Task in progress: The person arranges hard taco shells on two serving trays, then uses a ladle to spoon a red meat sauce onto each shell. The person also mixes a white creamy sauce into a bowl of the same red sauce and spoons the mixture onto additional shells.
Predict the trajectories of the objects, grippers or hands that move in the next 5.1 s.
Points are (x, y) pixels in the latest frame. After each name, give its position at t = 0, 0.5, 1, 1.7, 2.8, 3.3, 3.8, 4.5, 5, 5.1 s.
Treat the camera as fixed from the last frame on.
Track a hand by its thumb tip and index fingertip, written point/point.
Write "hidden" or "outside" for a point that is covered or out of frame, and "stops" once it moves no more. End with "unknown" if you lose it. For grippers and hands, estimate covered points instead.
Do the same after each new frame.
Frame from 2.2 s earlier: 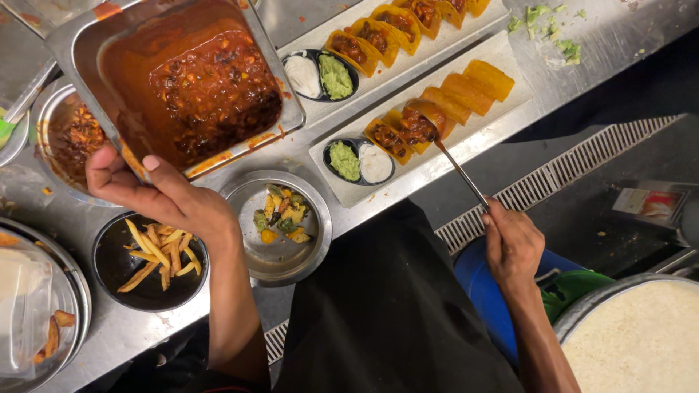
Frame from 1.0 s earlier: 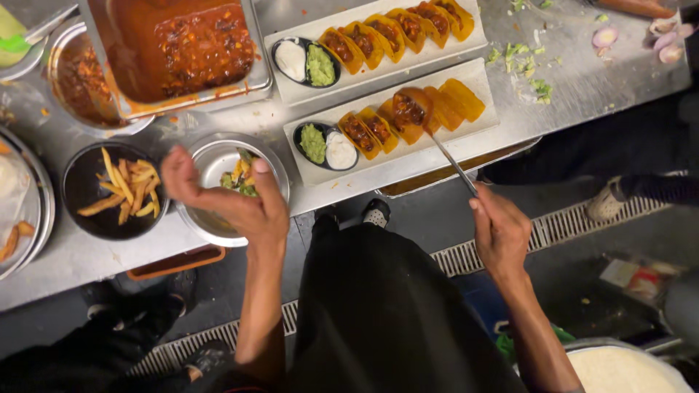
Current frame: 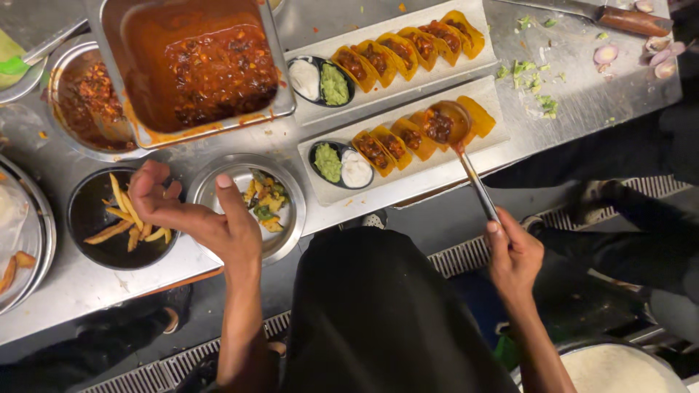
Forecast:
steel ladle: (462, 156) (463, 162) (250, 59) (266, 97) (467, 160) (469, 155) (468, 158) (476, 155) (484, 150) (481, 149)
left hand: (226, 176)/(152, 179) (195, 160)/(123, 164) (176, 124)/(163, 102) (179, 121)/(163, 97) (260, 192)/(199, 178) (302, 195)/(245, 177) (305, 186)/(249, 168) (308, 176)/(251, 150) (302, 175)/(249, 144) (300, 175)/(247, 145)
right hand: (490, 223)/(493, 206) (490, 228)/(492, 214) (346, 98)/(331, 74) (345, 136)/(331, 128) (494, 223)/(500, 208) (495, 213)/(497, 199) (491, 215)/(496, 202) (488, 219)/(483, 203) (509, 213)/(517, 202) (507, 212)/(513, 200)

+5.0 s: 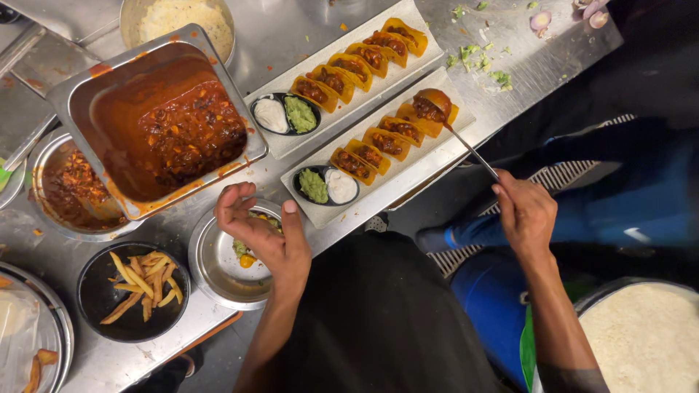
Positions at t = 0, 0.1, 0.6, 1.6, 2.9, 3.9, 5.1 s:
steel ladle: (454, 133) (452, 133) (463, 129) (468, 134) (450, 131) (457, 118) (468, 119)
left hand: (291, 202)/(234, 188) (289, 203)/(232, 189) (292, 207)/(237, 192) (333, 201)/(289, 180) (373, 193)/(336, 175) (451, 119)/(408, 67) (438, 136)/(397, 83)
right hand: (495, 185)/(498, 173) (492, 185)/(495, 173) (488, 185)/(486, 170) (513, 183)/(513, 170) (501, 178)/(503, 164) (511, 162)/(511, 149) (526, 160)/(524, 147)

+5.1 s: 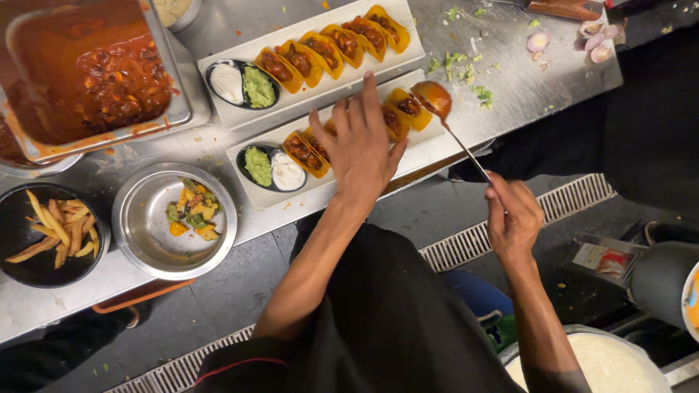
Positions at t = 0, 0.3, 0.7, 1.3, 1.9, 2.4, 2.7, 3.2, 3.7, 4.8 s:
steel ladle: (451, 132) (437, 100) (125, 88) (224, 86) (454, 134) (447, 128) (454, 128) (312, 68) (148, 95) (148, 95)
left hand: (406, 143)/(365, 77) (340, 205)/(293, 160) (274, 233)/(232, 201) (245, 228)/(198, 193) (350, 237)/(316, 198) (347, 247)/(313, 213) (341, 245)/(307, 210) (325, 246)/(309, 215) (329, 272)/(326, 244) (352, 168)/(326, 175)
right hand: (490, 187)/(490, 173) (478, 167)/(474, 149) (152, 70)/(166, 66) (296, 114)/(292, 107) (498, 190)/(497, 175) (492, 184)/(492, 169) (488, 186)/(487, 171) (389, 135)/(380, 120) (409, 211)/(400, 212) (423, 151)/(421, 152)

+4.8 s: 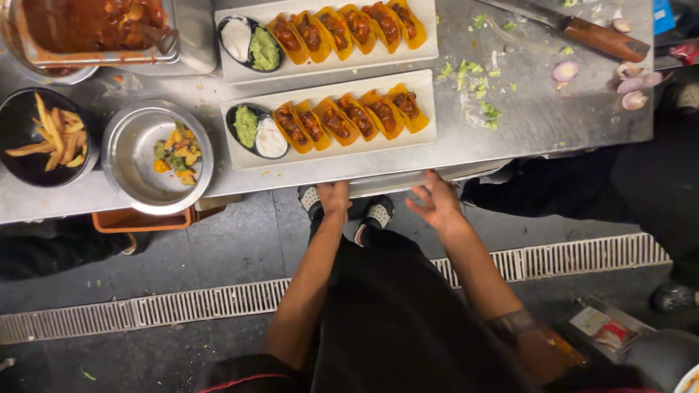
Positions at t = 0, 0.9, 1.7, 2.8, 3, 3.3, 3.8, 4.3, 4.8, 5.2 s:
round steel bowl of chunky red filling: (49, 68) (49, 68) (49, 68) (49, 68) (49, 68) (31, 32) outside (205, 233) (176, 227) (155, 224)
steel spoon: hidden outside outside hidden hidden (394, 156) (361, 181) (243, 207) (243, 237) (231, 256)
left hand: (350, 157)/(326, 159) (341, 167)/(325, 167) (308, 200)/(293, 187) (11, 144)/(19, 124) (33, 31)/(37, 52) (58, 31)/(55, 27) outside (193, 263)/(190, 268) (171, 253)/(169, 254) (142, 251)/(144, 262)
right hand: (425, 158)/(425, 159) (504, 126)/(524, 100) outside unknown

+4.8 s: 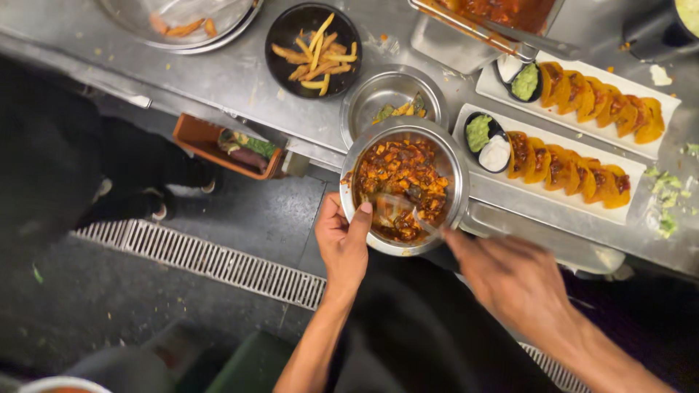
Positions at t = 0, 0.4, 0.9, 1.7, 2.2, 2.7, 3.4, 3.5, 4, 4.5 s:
round steel bowl of chunky red filling: (403, 187) (397, 173) (414, 160) (408, 162) (420, 158) (424, 164) (428, 166) (427, 167) (425, 165) (433, 169)
steel spoon: (418, 221) (404, 233) (447, 220) (524, 185) (525, 185) (533, 183) (441, 210) (441, 201) (421, 228) (435, 230)
left hand: (365, 205)/(361, 205) (355, 192)/(347, 201) (367, 182)/(363, 182) (349, 177)/(340, 180) (364, 175)/(359, 174) (370, 178)/(365, 180) (386, 182)/(380, 187) (385, 182)/(380, 189) (383, 179)/(376, 187) (383, 181)/(380, 179)
right hand: (468, 262)/(446, 229) (446, 274)/(434, 239) (490, 253)/(468, 239) (531, 227)/(540, 205) (533, 229)/(539, 207) (536, 228)/(542, 209) (482, 255)/(474, 218) (477, 257)/(468, 219) (459, 273)/(450, 236) (469, 270)/(453, 253)

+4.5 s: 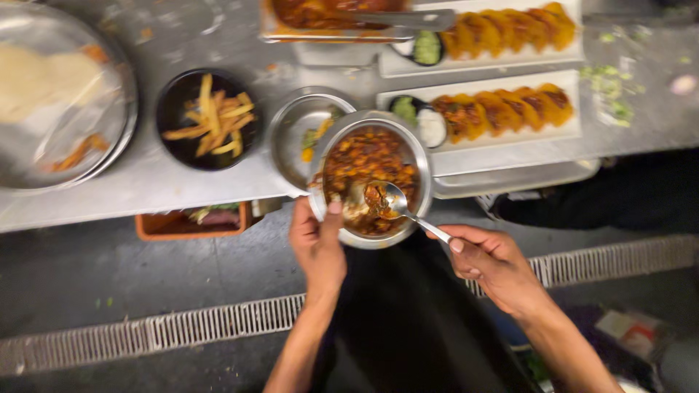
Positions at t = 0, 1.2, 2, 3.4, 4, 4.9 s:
round steel bowl of chunky red filling: (370, 180) (385, 176) (391, 178) (379, 169) (405, 152) (419, 124)
steel spoon: (412, 216) (449, 182) (399, 220) (516, 123) (443, 195) (440, 179)
left hand: (335, 205)/(332, 204) (346, 196)/(341, 200) (348, 197)/(346, 201) (339, 191)/(333, 194) (366, 175)/(360, 184) (390, 143)/(385, 159)
right hand: (455, 246)/(435, 235) (491, 214)/(483, 190) (450, 251)/(432, 226) (535, 167)/(533, 143) (502, 234)/(484, 208) (498, 194)/(473, 195)

